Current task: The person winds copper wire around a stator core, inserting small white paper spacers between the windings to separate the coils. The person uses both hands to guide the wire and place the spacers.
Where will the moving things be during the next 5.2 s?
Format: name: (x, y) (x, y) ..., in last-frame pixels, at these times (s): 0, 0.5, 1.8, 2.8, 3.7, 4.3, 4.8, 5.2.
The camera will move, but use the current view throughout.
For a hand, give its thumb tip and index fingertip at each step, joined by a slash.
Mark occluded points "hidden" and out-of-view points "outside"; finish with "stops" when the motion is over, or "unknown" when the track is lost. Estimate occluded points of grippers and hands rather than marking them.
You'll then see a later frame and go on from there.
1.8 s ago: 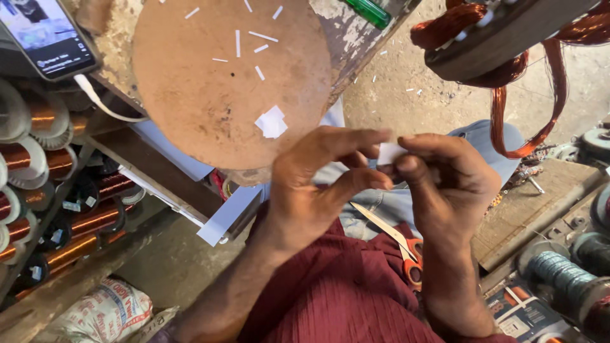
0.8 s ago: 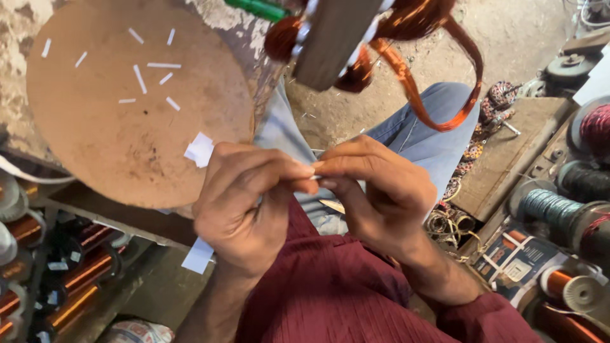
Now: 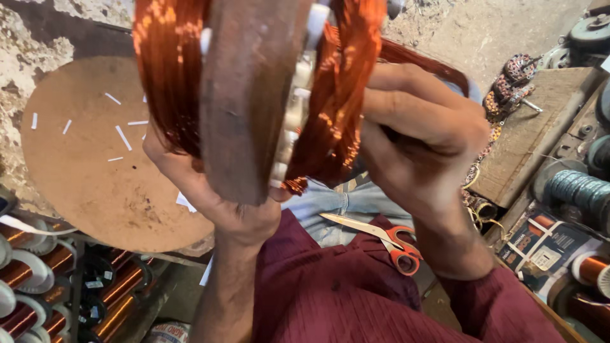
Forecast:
copper wire coil loop: (443, 71) (443, 71) (419, 142) (416, 128) (416, 128) (371, 109) (405, 120) (399, 117)
left hand: (274, 163)/(164, 120) (376, 171)/(349, 117) (402, 177)/(383, 144) (355, 189)/(368, 199) (289, 147)/(282, 103) (239, 109)/(235, 77) (269, 112)/(262, 86) (128, 210)/(155, 202)
right hand: (341, 107)/(335, 95) (567, 107)/(585, 80) (434, 152)/(427, 144) (528, 140)/(570, 121) (348, 101)/(336, 90) (333, 141)/(356, 107) (367, 148)/(392, 129) (370, 158)/(399, 134)

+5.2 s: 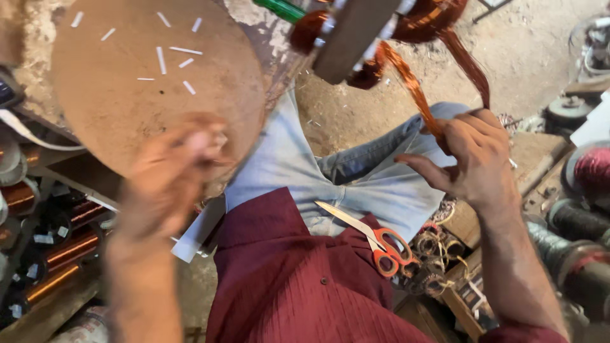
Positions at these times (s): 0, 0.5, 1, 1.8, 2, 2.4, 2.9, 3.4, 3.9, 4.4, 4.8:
copper wire coil loop: (437, 131) (453, 129) (425, 183) (491, 58) (493, 63) (442, 56) (456, 58) (458, 50) (448, 50) (415, 77) (409, 86)
left hand: (193, 138)/(214, 140) (194, 264)/(185, 244) (365, 98)/outside (307, 10)/outside outside/(304, 4) (236, 35)/outside (328, 16)/outside outside (313, 49)/(311, 35) (352, 26)/outside (334, 20)/(330, 1)
right hand: (405, 160)/(439, 143) (420, 139)/(442, 132) (424, 182)/(439, 180) (389, 93)/(385, 62) (384, 121)/(376, 108) (394, 123)/(407, 80) (404, 128)/(413, 103) (408, 117)/(416, 99) (431, 62)/(490, 40) (450, 44)/(471, 13) (456, 55)/(468, 31)

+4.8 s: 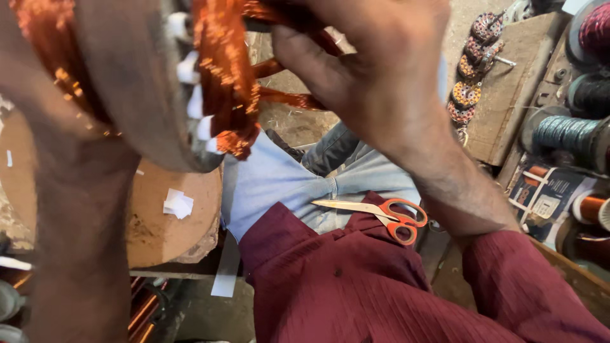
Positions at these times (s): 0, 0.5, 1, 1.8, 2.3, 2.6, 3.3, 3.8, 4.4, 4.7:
copper wire coil loop: (278, 81) (290, 101) (300, 113) (324, 98) (323, 101) (315, 152) (160, 19) (121, 8) outside outside
left hand: (168, 58)/(153, 42) (170, 60)/(154, 50) (158, 56)/(146, 54) (154, 68)/(137, 71) (165, 107)/(155, 85) (225, 114)/(200, 79) (159, 92)/(157, 87) (186, 56)/(176, 48) (113, 56)/(106, 53) (151, 54)/(148, 70)
right hand: (297, 31)/(284, 8) (294, 35)/(287, 16) (295, 22)/(294, 8) (305, 39)/outside (320, 145)/(339, 126) (305, 175)/(319, 157) (308, 74)/(315, 59) (298, 66)/(304, 42) (215, 120)/(200, 77) (224, 99)/(233, 78)

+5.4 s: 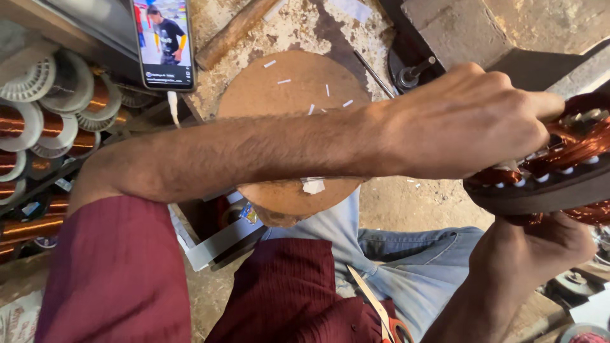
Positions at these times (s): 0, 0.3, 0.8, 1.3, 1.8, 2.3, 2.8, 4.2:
copper wire coil loop: (583, 103) (568, 103) (556, 112) (545, 120) (541, 119) (538, 118) (527, 114) (527, 114)
left hand: (524, 133)/(493, 133) (518, 145)/(501, 129) (536, 122)/(511, 118) (501, 128)/(500, 117) (497, 139)/(510, 140) (477, 122)/(470, 132) (461, 113)/(479, 114) (358, 200)/(367, 182)
right hand: (507, 183)/(519, 182) (504, 191)/(535, 196) (511, 186)/(519, 188) (497, 185)/(514, 182) (504, 188)/(519, 175) (508, 189)/(521, 177) (407, 223)/(428, 210) (386, 209)/(397, 199)

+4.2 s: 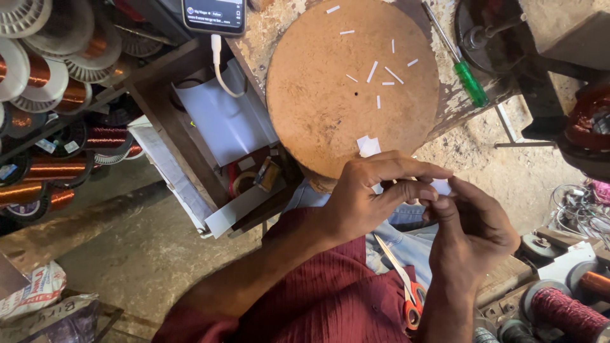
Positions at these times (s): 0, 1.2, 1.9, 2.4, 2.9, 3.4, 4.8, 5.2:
small white paper spacer: (439, 188) (496, 224) hidden hidden hidden hidden hidden hidden
left hand: (424, 189)/(442, 171) (476, 200)/(489, 190) outside outside outside outside outside outside
right hand: (438, 198)/(452, 187) (497, 228)/(509, 222) (602, 232)/outside (608, 233)/outside (585, 229)/outside outside (598, 166)/outside outside

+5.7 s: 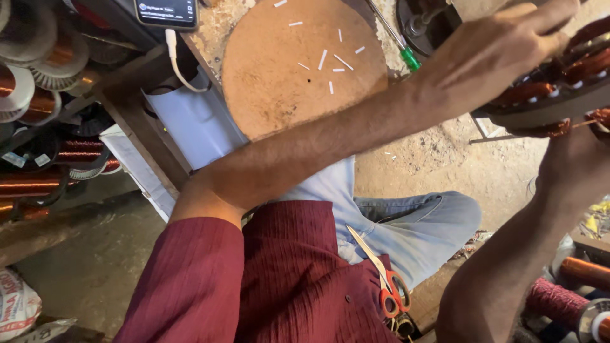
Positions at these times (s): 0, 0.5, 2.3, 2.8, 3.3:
small white paper spacer: hidden hidden hidden (362, 112) (393, 134)
left hand: (543, 44)/(561, 31) (535, 63)/(537, 41) (376, 6)/(369, 25) (260, 85)/(280, 98) (388, 144)/(391, 107)
right hand: (564, 95)/(571, 82) (553, 95)/(568, 88) (511, 155)/(488, 165) (337, 167)/(359, 124) (403, 141)/(408, 130)

